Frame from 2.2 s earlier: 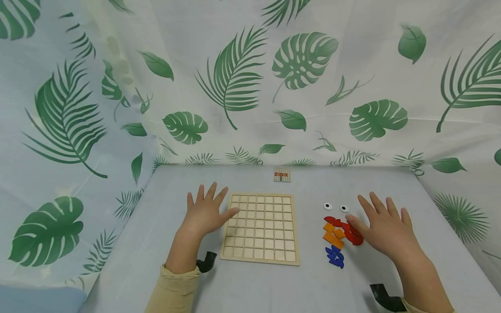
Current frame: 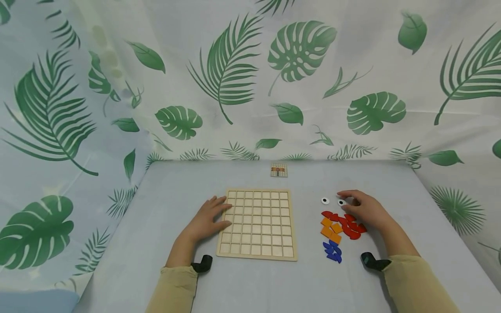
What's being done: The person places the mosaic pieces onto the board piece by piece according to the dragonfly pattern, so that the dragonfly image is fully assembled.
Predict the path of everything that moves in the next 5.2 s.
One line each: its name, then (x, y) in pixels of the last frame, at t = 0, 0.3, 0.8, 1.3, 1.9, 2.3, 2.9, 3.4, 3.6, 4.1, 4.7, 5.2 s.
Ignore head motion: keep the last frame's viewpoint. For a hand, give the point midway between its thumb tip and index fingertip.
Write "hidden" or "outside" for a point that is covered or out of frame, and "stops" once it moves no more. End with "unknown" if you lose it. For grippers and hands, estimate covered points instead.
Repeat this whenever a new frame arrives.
white eye tile: (342, 203) (342, 202) (341, 199) (313, 187) (272, 193) (259, 197) (249, 200) stops
right hand: (347, 201) (346, 201) (346, 198) (319, 188) (278, 192) (266, 195) (255, 199) stops

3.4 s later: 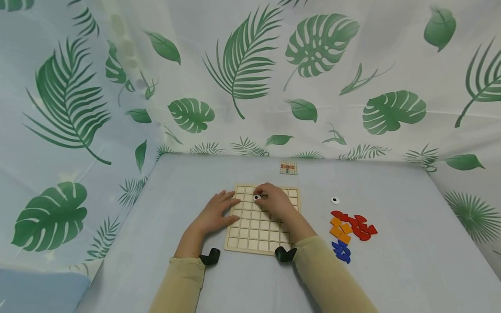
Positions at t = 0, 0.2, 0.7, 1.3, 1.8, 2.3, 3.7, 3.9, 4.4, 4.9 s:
right hand: (263, 196) (263, 196) (263, 195) (263, 196) (263, 196) (272, 189) (342, 197) stops

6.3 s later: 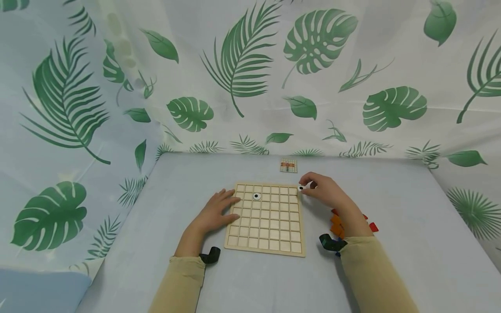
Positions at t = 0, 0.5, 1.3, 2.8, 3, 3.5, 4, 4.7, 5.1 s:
white eye tile: (301, 188) (277, 193) (266, 196) stops
right hand: (309, 187) (284, 193) (272, 195) (275, 191) (286, 187) (348, 191) (379, 210) (378, 225) (379, 225)

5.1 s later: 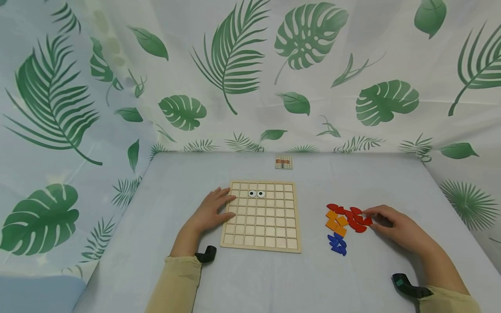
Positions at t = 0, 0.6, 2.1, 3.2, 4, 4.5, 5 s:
red quarter-circle tile: (368, 222) (368, 221) (283, 195) (252, 201) stops
right hand: (373, 219) (373, 219) (291, 195) (260, 200) stops

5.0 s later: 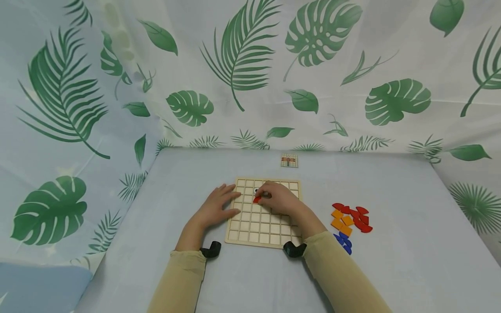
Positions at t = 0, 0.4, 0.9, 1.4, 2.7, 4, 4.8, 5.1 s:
right hand: (265, 199) (276, 190) (313, 187) (358, 197) (370, 210) stops

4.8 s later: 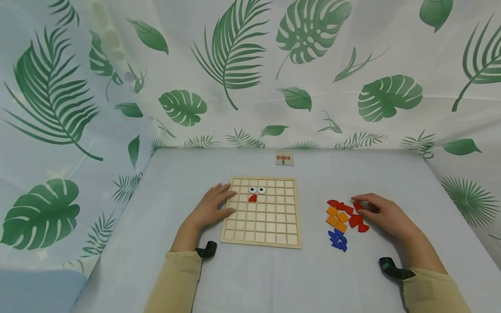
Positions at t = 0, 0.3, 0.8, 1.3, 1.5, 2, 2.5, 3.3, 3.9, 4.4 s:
red quarter-circle tile: (359, 207) (359, 206) (360, 201) (336, 190) (323, 187) (293, 185) (271, 191) (259, 196) stops
right hand: (363, 206) (363, 205) (362, 201) (339, 190) (326, 187) (297, 185) (275, 190) (265, 197) stops

